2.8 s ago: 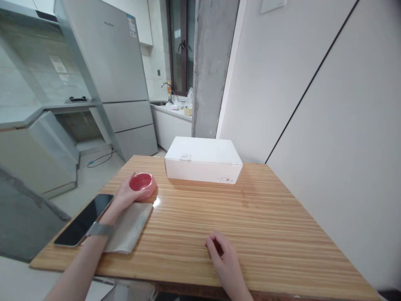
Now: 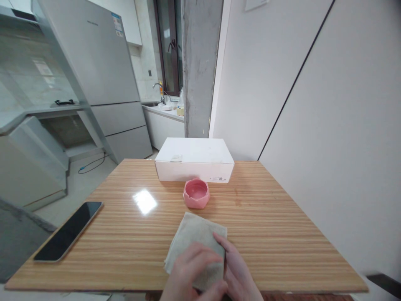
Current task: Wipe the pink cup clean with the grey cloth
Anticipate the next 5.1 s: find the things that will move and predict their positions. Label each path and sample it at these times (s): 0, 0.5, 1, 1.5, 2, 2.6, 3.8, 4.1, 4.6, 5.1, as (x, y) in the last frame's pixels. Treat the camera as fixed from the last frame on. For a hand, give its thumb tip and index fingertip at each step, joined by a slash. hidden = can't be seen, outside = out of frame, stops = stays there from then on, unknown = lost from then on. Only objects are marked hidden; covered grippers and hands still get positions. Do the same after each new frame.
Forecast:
pink faceted cup: (196, 193) (197, 193) (195, 195) (196, 190) (198, 193) (193, 202) (188, 210) (189, 202) stops
grey cloth: (195, 245) (258, 218) (202, 185) (204, 188) (207, 188) (203, 196) (196, 200) (197, 193) stops
left hand: (220, 272)/(221, 256) (202, 205)/(194, 179) (204, 208)/(196, 179) (203, 200)/(196, 177) (210, 208)/(190, 175) (191, 186)/(198, 190) (189, 190)/(195, 196) (190, 186)/(194, 192) (188, 187)/(198, 190) (194, 196)/(197, 196)

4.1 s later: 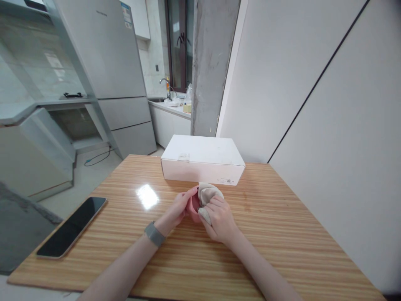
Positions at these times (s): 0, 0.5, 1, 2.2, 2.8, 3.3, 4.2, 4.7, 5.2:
pink faceted cup: (197, 205) (200, 205) (200, 207) (201, 198) (197, 220) (197, 220) (198, 219) (202, 195) (199, 214)
grey cloth: (209, 199) (215, 202) (214, 201) (216, 196) (210, 212) (210, 211) (213, 212) (216, 195) (214, 208)
left hand: (198, 188)/(202, 194) (197, 189)/(207, 194) (202, 200)/(205, 199) (202, 197)/(198, 196) (200, 196)/(204, 202) unknown
right hand: (201, 214)/(206, 223) (209, 221)/(212, 228) (211, 217)/(215, 227) (206, 209)/(206, 217) (207, 232)/(210, 239) (205, 230)/(207, 235) (211, 233)/(212, 239) (204, 209)/(204, 214) (209, 231)/(213, 237)

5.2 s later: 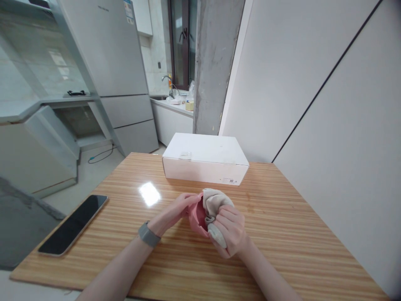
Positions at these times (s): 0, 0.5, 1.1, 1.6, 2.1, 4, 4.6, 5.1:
pink faceted cup: (200, 215) (203, 200) (198, 208) (198, 196) (199, 202) (201, 197) (205, 204) (208, 203)
grey cloth: (216, 209) (218, 197) (212, 199) (212, 196) (215, 202) (217, 199) (234, 188) (229, 196)
left hand: (201, 197)/(206, 203) (203, 195)/(203, 199) (199, 189)/(207, 188) (198, 187)/(207, 183) (202, 188)/(211, 187) (196, 187)/(204, 188) (193, 185)/(207, 191) (195, 187)/(210, 193)
right hand: (211, 233)/(214, 240) (207, 211)/(209, 220) (203, 213)/(206, 223) (201, 206)/(198, 215) (200, 223)/(204, 228) (226, 188)/(218, 188) (238, 183)/(231, 180) (227, 187)/(220, 185)

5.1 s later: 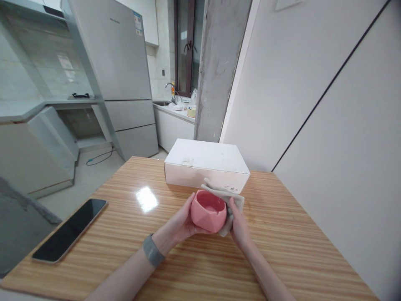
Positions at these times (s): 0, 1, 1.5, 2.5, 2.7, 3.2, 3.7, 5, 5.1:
left hand: (196, 194)/(211, 200) (198, 195)/(214, 200) (199, 198)/(205, 194) (202, 203)/(214, 199) (203, 204)/(208, 195) (204, 203)/(197, 189) (205, 207)/(208, 194) (204, 208)/(201, 188) (204, 208)/(203, 189)

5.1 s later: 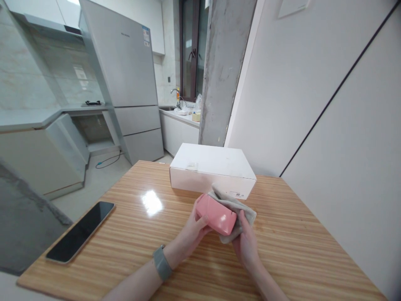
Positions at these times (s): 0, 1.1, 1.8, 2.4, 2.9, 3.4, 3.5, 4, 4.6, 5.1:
left hand: (209, 215)/(208, 195) (207, 210)/(204, 193) (215, 218)/(207, 195) (209, 210)/(209, 195) (207, 210)/(212, 202) (220, 227)/(204, 193) (219, 227)/(203, 191) (206, 208)/(206, 192) (213, 219)/(204, 193) (205, 205)/(200, 188)

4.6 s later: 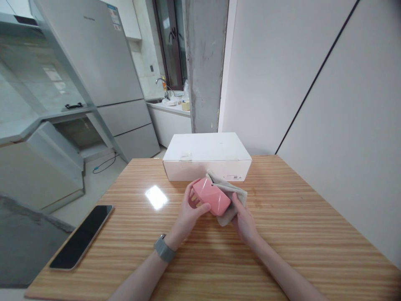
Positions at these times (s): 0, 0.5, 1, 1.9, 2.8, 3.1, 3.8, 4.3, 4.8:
left hand: (211, 204)/(200, 181) (202, 193)/(195, 176) (208, 199)/(202, 184) (201, 191)/(196, 177) (218, 212)/(199, 183) (223, 218)/(199, 180) (209, 204)/(207, 184) (218, 211)/(199, 180) unknown

